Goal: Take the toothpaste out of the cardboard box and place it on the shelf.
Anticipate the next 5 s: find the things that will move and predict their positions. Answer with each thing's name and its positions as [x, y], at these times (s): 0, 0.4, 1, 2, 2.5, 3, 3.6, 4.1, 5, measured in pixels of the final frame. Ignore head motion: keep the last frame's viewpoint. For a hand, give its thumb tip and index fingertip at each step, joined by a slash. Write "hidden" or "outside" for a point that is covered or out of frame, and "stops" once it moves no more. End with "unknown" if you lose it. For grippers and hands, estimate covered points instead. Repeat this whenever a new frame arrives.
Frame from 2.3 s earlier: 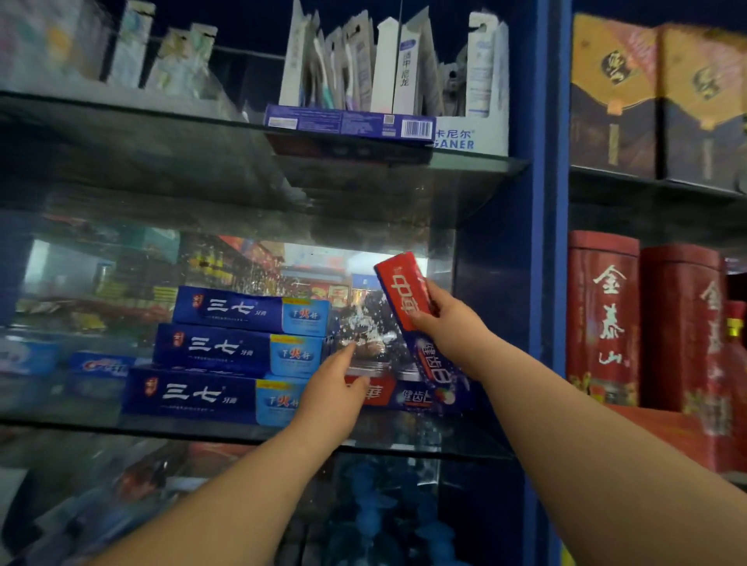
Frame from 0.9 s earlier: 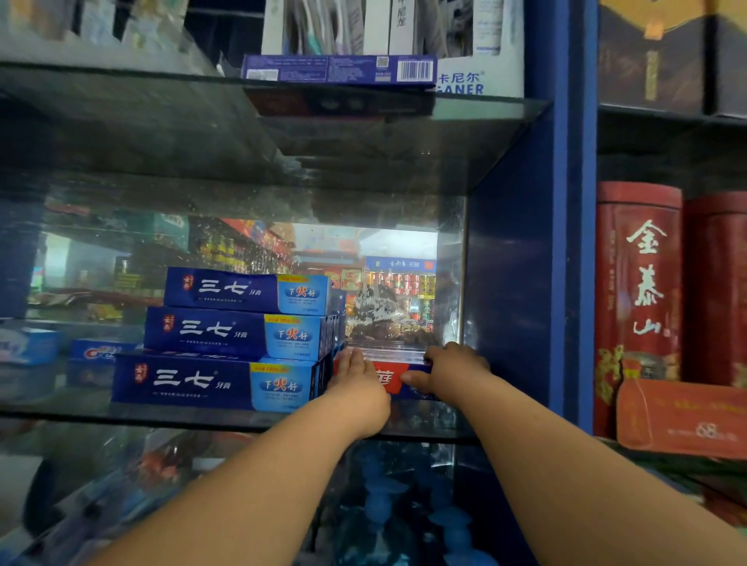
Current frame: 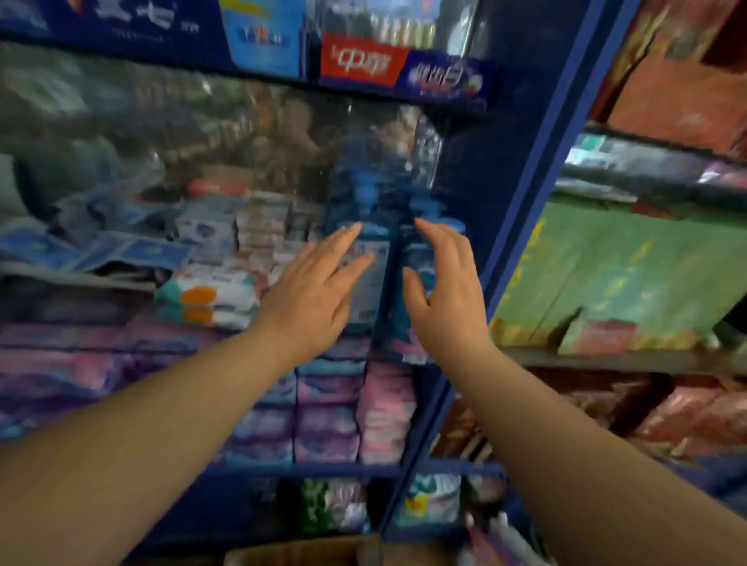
red and blue toothpaste box: hidden outside outside outside [348, 511] [457, 302] outside [405, 61] [422, 44]
red and blue toothpaste box: hidden outside outside outside [309, 527] [376, 311] outside outside outside
left hand: [342, 302]/[357, 267] outside/[277, 534] outside outside outside/[310, 525] [392, 357]/[382, 307] outside outside outside
right hand: [406, 281]/[417, 236] [360, 536]/[365, 501] outside outside [349, 531]/[346, 516] [471, 335]/[447, 304] outside [435, 56]/[436, 30] outside

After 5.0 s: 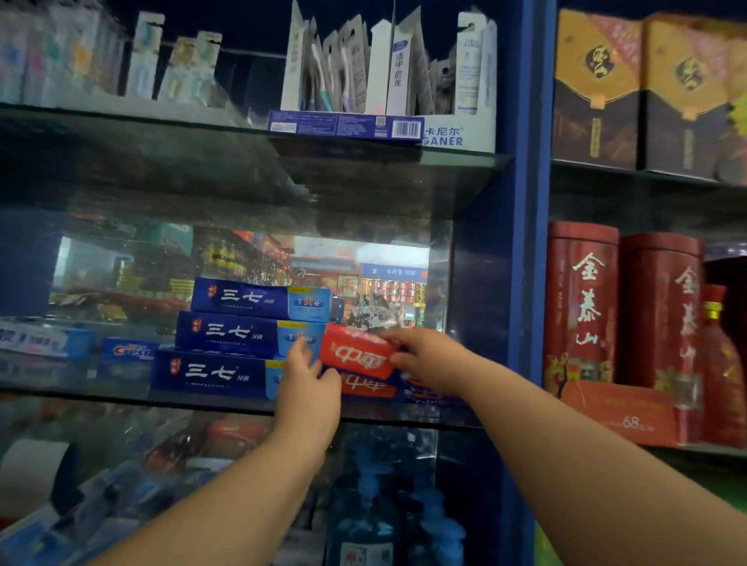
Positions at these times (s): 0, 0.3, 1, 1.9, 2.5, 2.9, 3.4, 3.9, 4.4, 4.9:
red and blue toothpaste box: [383, 358] [389, 389] [394, 389] hidden hidden hidden hidden hidden hidden [403, 390]
left hand: [334, 361]/[316, 327] [373, 394]/[368, 343] [378, 416]/[360, 359] outside outside outside outside outside outside outside
right hand: [389, 358]/[377, 334] [389, 381]/[383, 358] [397, 379]/[404, 353] outside outside outside outside outside outside outside

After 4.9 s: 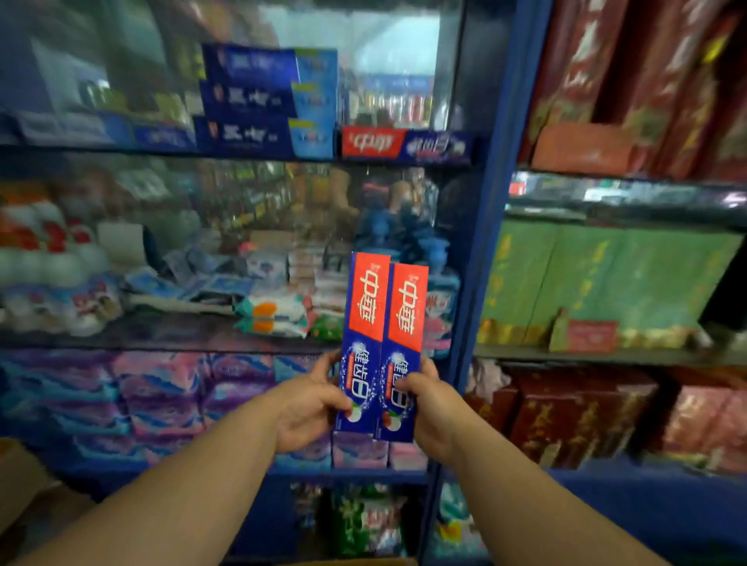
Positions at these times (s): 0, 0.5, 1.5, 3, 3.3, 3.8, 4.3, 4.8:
red and blue toothpaste box: [403, 350] [386, 115] [389, 116] hidden hidden hidden hidden hidden
red and blue toothpaste box: [363, 342] [333, 115] [314, 48] [388, 111] stops
left hand: [348, 408]/[356, 355] [344, 165]/[328, 133] [328, 90]/[327, 78] [390, 145]/[394, 117] [388, 143]/[395, 120] [310, 85]/[306, 52] [208, 28]/[222, 73] [191, 23]/[207, 61]
right hand: [393, 387]/[392, 362] [384, 123]/[383, 110] [403, 120]/[401, 100] [391, 112]/[383, 103] [391, 113]/[381, 101] [338, 48]/[357, 31] [311, 44]/[339, 51] [310, 52]/[337, 45]

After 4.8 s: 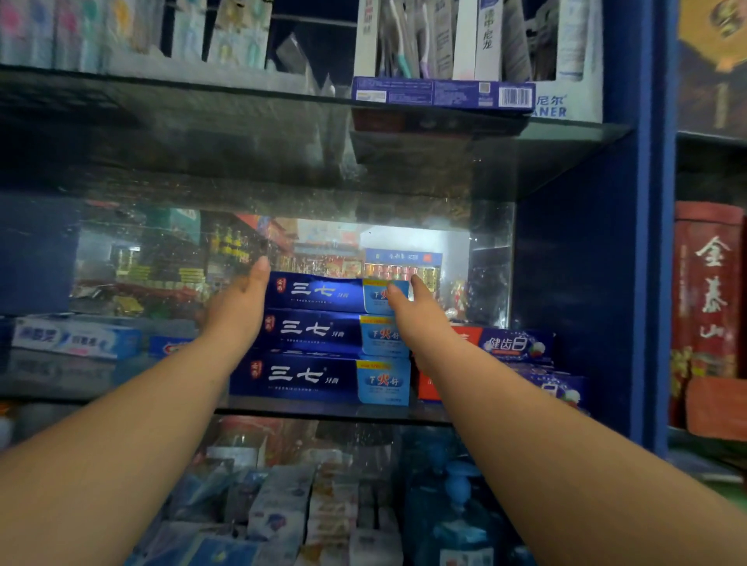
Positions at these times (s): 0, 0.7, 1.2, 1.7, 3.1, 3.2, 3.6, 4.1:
left hand: [262, 256]/[264, 283] [376, 541]/[351, 482] outside outside outside outside outside outside
right hand: [392, 283]/[414, 271] [432, 529]/[444, 458] outside outside outside outside outside outside

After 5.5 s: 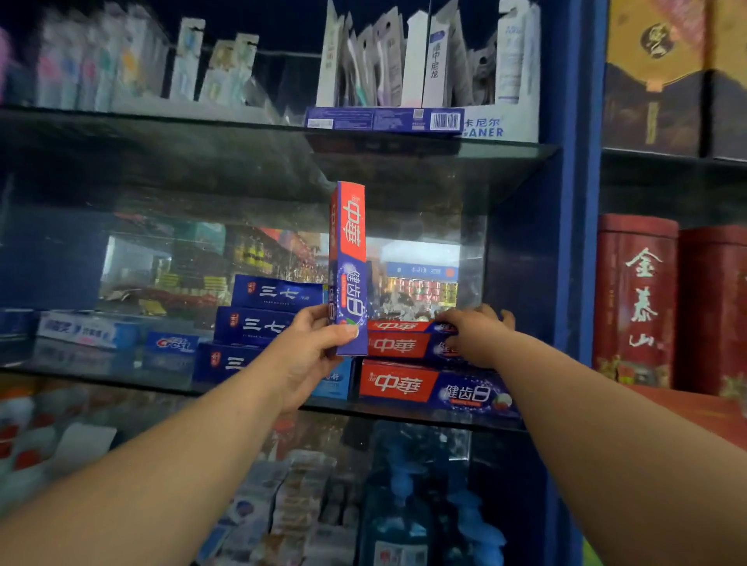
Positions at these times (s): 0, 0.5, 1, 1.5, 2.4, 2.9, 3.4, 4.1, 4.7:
red and blue toothpaste box: [349, 268] [380, 275] [420, 274] [423, 315] [423, 316] [416, 317] stops
left hand: [356, 331]/[343, 309] [386, 335]/[370, 314] [435, 346]/[414, 317] [441, 362]/[409, 341] [440, 366]/[409, 348] [422, 383]/[410, 350] outside outside unknown
right hand: [447, 335]/[434, 314] [427, 301]/[429, 294] [428, 273]/[424, 251] [433, 307]/[421, 293] [438, 304]/[426, 285] [451, 353]/[441, 325] outside/[419, 524] outside outside

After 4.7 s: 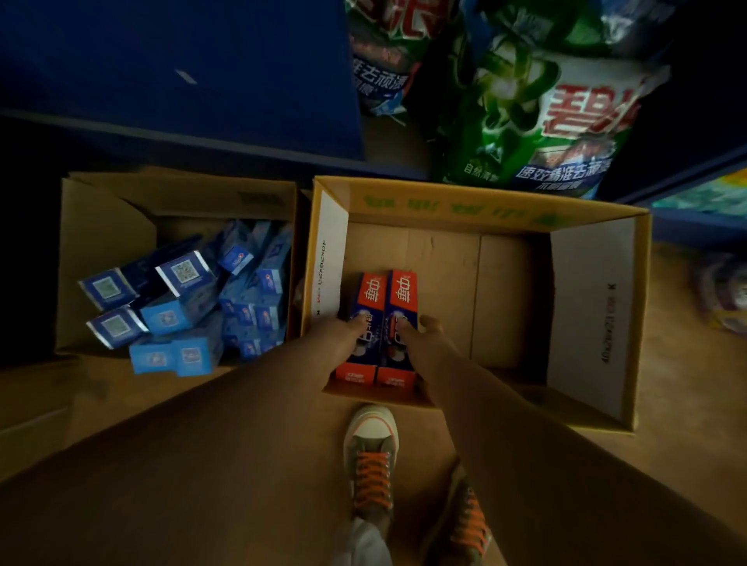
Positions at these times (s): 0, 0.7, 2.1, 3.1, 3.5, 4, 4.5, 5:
red and blue toothpaste box: [399, 329] [598, 307] hidden hidden hidden hidden hidden hidden
red and blue toothpaste box: [364, 328] [464, 273] hidden hidden hidden hidden hidden hidden
left hand: [367, 313]/[350, 326] [447, 391]/[440, 320] unknown
right hand: [401, 321]/[422, 318] [547, 394]/[527, 337] unknown

